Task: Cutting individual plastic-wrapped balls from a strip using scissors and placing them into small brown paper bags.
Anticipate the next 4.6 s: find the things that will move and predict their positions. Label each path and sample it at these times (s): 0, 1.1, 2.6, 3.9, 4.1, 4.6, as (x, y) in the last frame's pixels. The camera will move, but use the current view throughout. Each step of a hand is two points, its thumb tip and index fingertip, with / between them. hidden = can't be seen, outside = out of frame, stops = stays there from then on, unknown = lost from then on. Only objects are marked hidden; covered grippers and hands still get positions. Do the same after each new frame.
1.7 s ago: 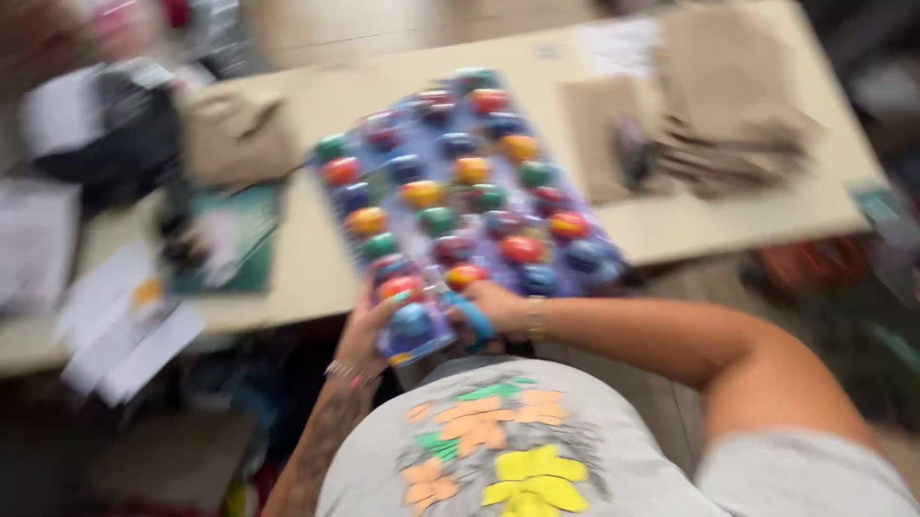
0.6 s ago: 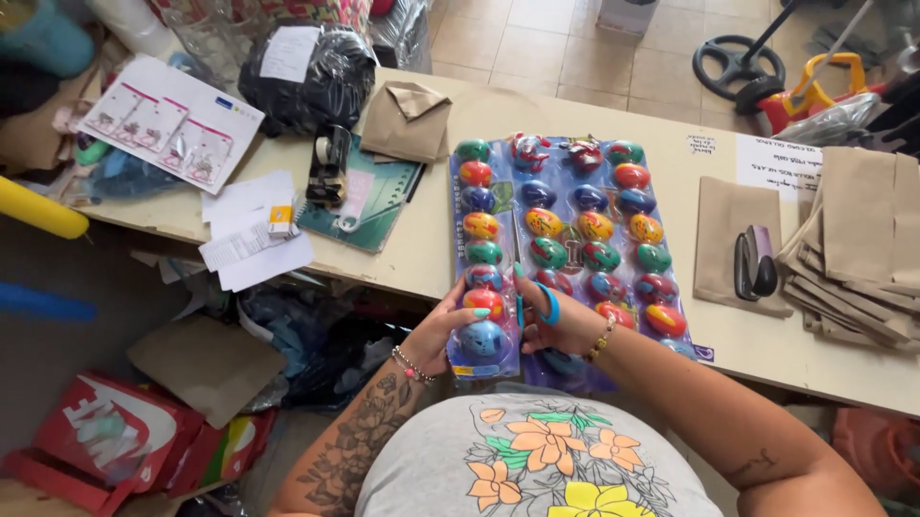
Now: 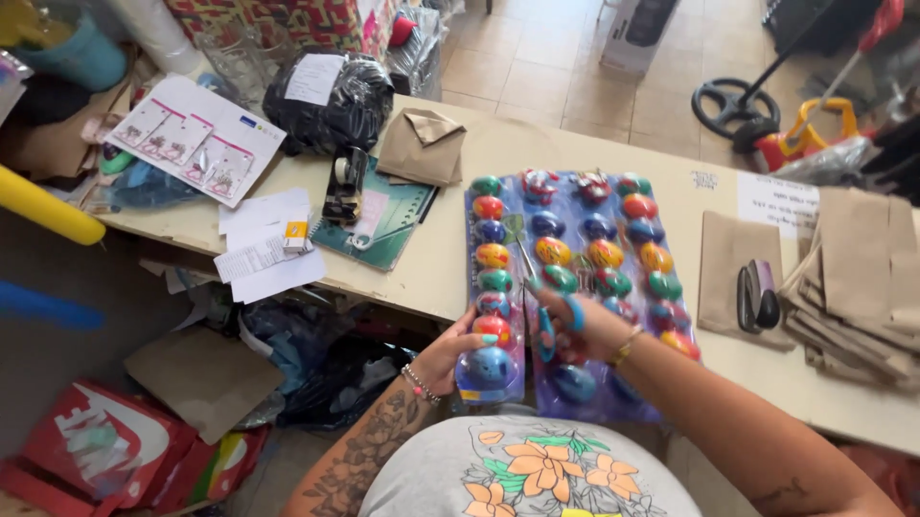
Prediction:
narrow blister strip of colorful balls: (493, 276) (500, 269) (507, 252) (511, 252) (504, 262) (499, 270)
blue-handled scissors: (539, 292) (548, 264) (545, 230) (538, 187) (528, 211) (513, 206)
left hand: (492, 340)/(488, 297) (489, 332)/(500, 296) (506, 308)/(514, 288) (542, 332)/(525, 284) (524, 330)/(515, 289) (524, 342)/(508, 293)
right hand: (531, 286)/(537, 327) (538, 255)/(544, 301) (532, 233)/(549, 263) (516, 188)/(535, 209) (512, 210)/(526, 228) (511, 209)/(515, 225)

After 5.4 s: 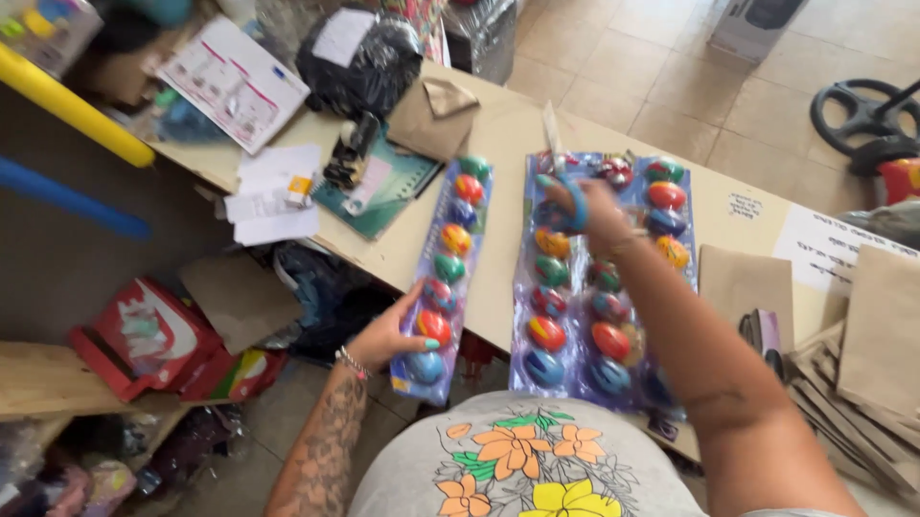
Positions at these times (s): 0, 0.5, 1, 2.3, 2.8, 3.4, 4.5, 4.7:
large purple blister sheet of colorful balls: (605, 273) (605, 273) (606, 269) (228, 32) (242, 41) (239, 82) (280, 108) (280, 108)
narrow blister strip of colorful balls: (450, 266) (464, 236) (461, 239) (461, 239) (461, 239) (461, 239) (594, 266) (598, 264)
blue-handled scissors: (562, 180) (765, 334) (702, 371) (608, 348) (559, 367) (532, 330) (582, 375) (580, 373)
left hand: (435, 350)/(428, 280) (474, 317)/(460, 274) (557, 350)/(540, 326) (219, 145)/(203, 116) (225, 114)/(223, 109) (232, 122)/(220, 118) (547, 333)/(539, 335) (547, 328)/(540, 335)
right hand: (551, 182)/(554, 203) (735, 336)/(730, 352) (686, 368)/(679, 396) (598, 336)/(588, 345) (545, 358)/(537, 376) (508, 341)/(511, 348) (585, 407)/(581, 407) (575, 398)/(580, 406)

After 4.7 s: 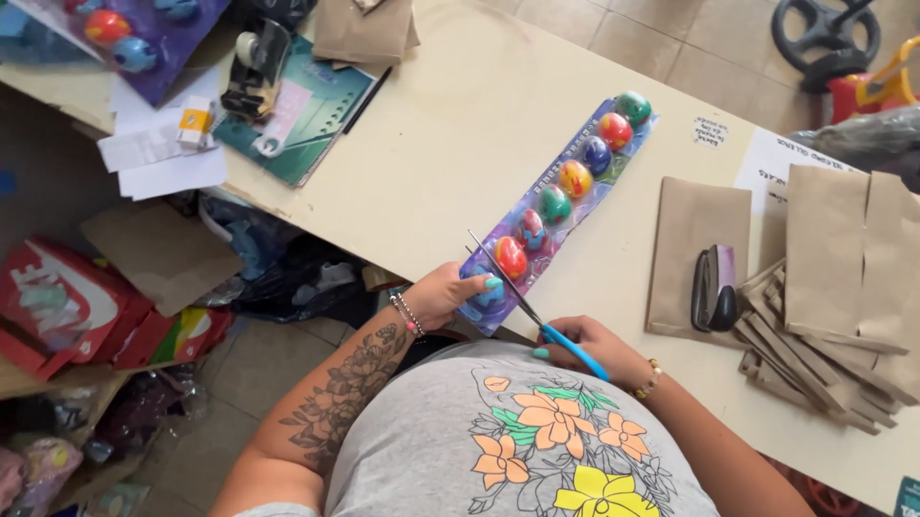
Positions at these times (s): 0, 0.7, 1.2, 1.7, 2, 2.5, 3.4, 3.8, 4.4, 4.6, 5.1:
narrow blister strip of colorful balls: (558, 203) (555, 194) (573, 196) (577, 196) (593, 191) (469, 104) (513, 165) (512, 156) (513, 163) (512, 162) (530, 179)
blue-handled scissors: (540, 323) (506, 295) (493, 296) (493, 287) (488, 289) (521, 295) (473, 267) (478, 265) (472, 274) stops
left hand: (504, 279)/(497, 285) (494, 256)/(483, 262) (490, 242)/(476, 252) (490, 250)/(478, 254) (489, 236)/(475, 248) (430, 182)/(419, 195) (430, 222)/(425, 234) (434, 213)/(431, 228) (442, 205)/(430, 228) (444, 206)/(433, 231) (447, 230)/(441, 249)
right hand: (536, 350)/(541, 357) (489, 321)/(495, 318) (482, 316)/(486, 317) (474, 305)/(483, 304) (473, 303)/(476, 302) (510, 314)/(511, 314) (469, 289)/(464, 283) (469, 291)/(471, 292) (471, 300)/(467, 300) (465, 297)/(464, 298) (453, 288)/(461, 292)

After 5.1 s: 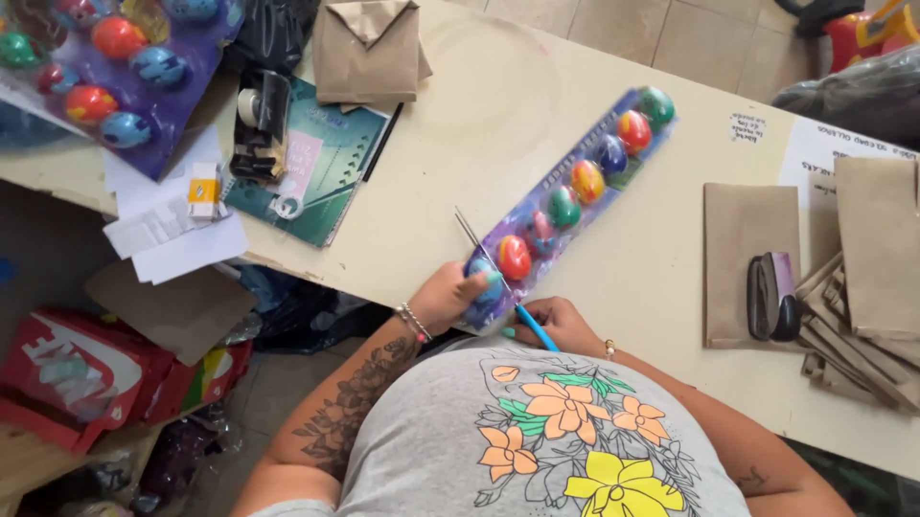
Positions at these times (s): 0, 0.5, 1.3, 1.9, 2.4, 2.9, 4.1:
narrow blister strip of colorful balls: (568, 204) (571, 213) (582, 199) (582, 199) (582, 199) (565, 177) (537, 169)
blue-handled scissors: (517, 307) (513, 305) (605, 302) (631, 301) stops
single blue ball in purple blister packet: hidden hidden (447, 267) (551, 284) (591, 297) (554, 241) (586, 293)
small brown paper bag: (881, 247) (881, 247) (881, 247) (881, 247) (881, 247) outside (601, 275)
left hand: (493, 275)/(487, 293) (503, 283)/(496, 300) (461, 290)/(457, 255) (551, 289)/(548, 271) (607, 318)/(596, 294) (568, 238)/(551, 223) (589, 330)/(596, 265)
right hand: (504, 332)/(513, 334) (501, 330)/(525, 341) (603, 336)/(612, 308) (608, 334)/(620, 315) (659, 364)/(677, 347) (825, 246)/(878, 224) (575, 337)/(606, 266)

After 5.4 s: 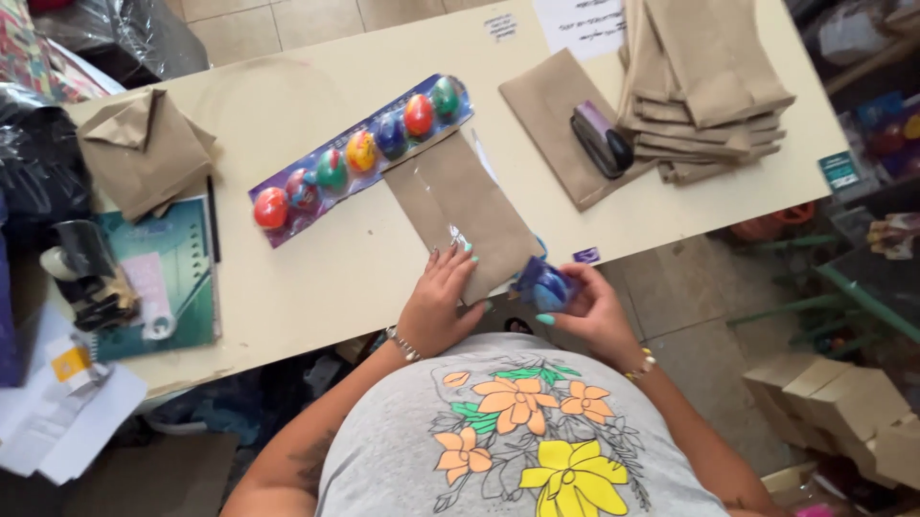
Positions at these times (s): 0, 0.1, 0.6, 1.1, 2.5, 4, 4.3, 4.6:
single blue ball in purple blister packet: (545, 287) (527, 287) (521, 295) (520, 290) (487, 277) (407, 357) (400, 355) (397, 352)
black and purple stapler: (601, 139) (601, 139) (601, 139) (584, 137) (477, 198) (351, 275) (367, 270) (353, 272)
left hand: (483, 305)/(478, 262) (502, 309)/(491, 265) (500, 284)/(496, 283) (497, 280)/(495, 277) (474, 256)/(461, 258) (398, 325)/(399, 312) (388, 326)/(390, 319) (388, 325)/(389, 317)
right hand: (539, 322)/(553, 274) (529, 318)/(543, 268) (560, 223)/(574, 181) (559, 156)/(583, 135) (457, 178)/(460, 176) (354, 274)/(349, 250) (358, 251)/(372, 248) (348, 281)/(369, 260)

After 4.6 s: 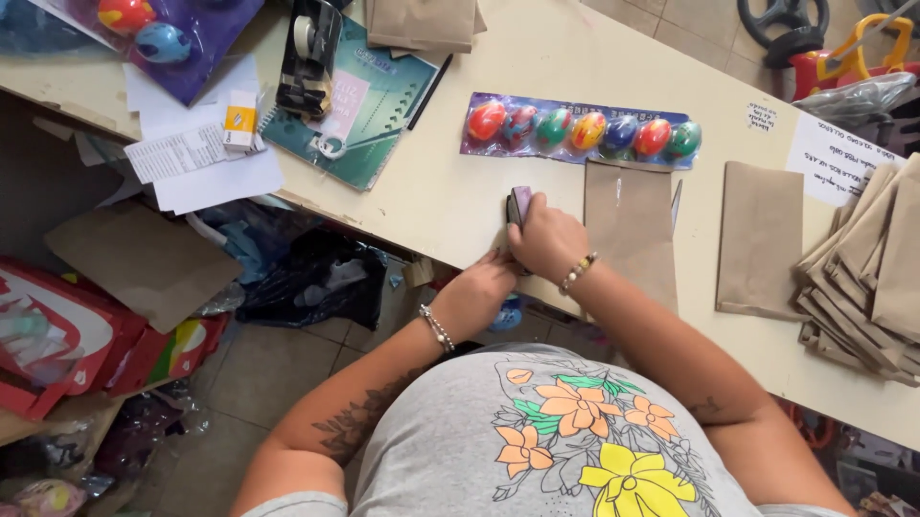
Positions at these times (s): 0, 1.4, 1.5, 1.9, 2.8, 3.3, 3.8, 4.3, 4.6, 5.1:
single blue ball in purple blister packet: (505, 313) (580, 293) (580, 292) (574, 285) (613, 289) (687, 337) (659, 378) (663, 384) (657, 376) (665, 379)
small brown paper bag: (630, 237) (630, 237) (630, 237) (630, 237) (630, 237) (637, 246) (624, 246) (611, 247) (620, 247) (620, 248)
black and purple stapler: (520, 223) (597, 210) (597, 211) (613, 211) (739, 262) (749, 269) stops
left hand: (515, 285)/(518, 280) (573, 263)/(562, 251) (574, 262)/(562, 249) (568, 256)/(563, 241) (600, 269)/(609, 255) (634, 335)/(648, 288) (610, 339)/(622, 307) (616, 337)/(621, 323) stops
right hand: (511, 226)/(536, 222) (588, 195)/(587, 214) (578, 197)/(583, 214) (594, 192)/(599, 201) (741, 261)/(756, 252) (715, 351)/(700, 333) (686, 376)/(669, 368) (688, 384)/(671, 373) (685, 376)/(667, 366) (691, 379)/(674, 369)

